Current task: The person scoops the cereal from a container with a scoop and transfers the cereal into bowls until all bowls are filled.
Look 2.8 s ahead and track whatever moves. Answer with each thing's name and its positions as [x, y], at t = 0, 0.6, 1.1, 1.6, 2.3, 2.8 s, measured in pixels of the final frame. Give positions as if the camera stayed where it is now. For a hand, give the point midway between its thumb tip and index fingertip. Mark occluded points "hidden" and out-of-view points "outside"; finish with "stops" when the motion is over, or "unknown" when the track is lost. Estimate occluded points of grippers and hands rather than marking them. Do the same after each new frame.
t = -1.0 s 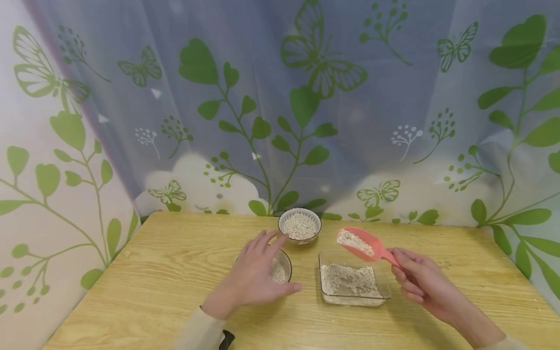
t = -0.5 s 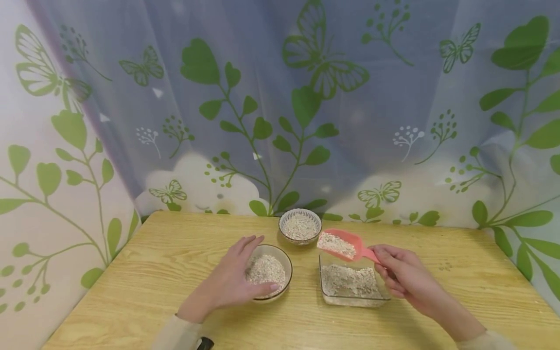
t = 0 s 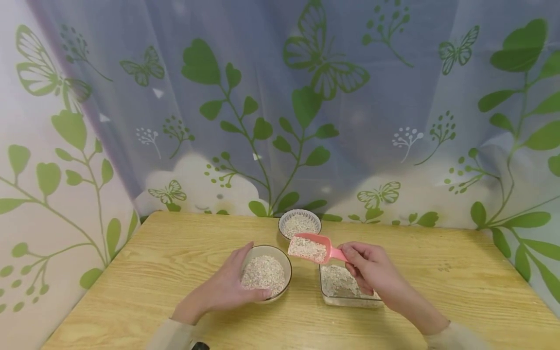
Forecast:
pink plastic scoop: [315, 249] [284, 259] [272, 257] [283, 259] [353, 252] [373, 280]
right hand: [336, 247] [300, 255] [289, 266] [296, 260] [373, 252] [388, 271]

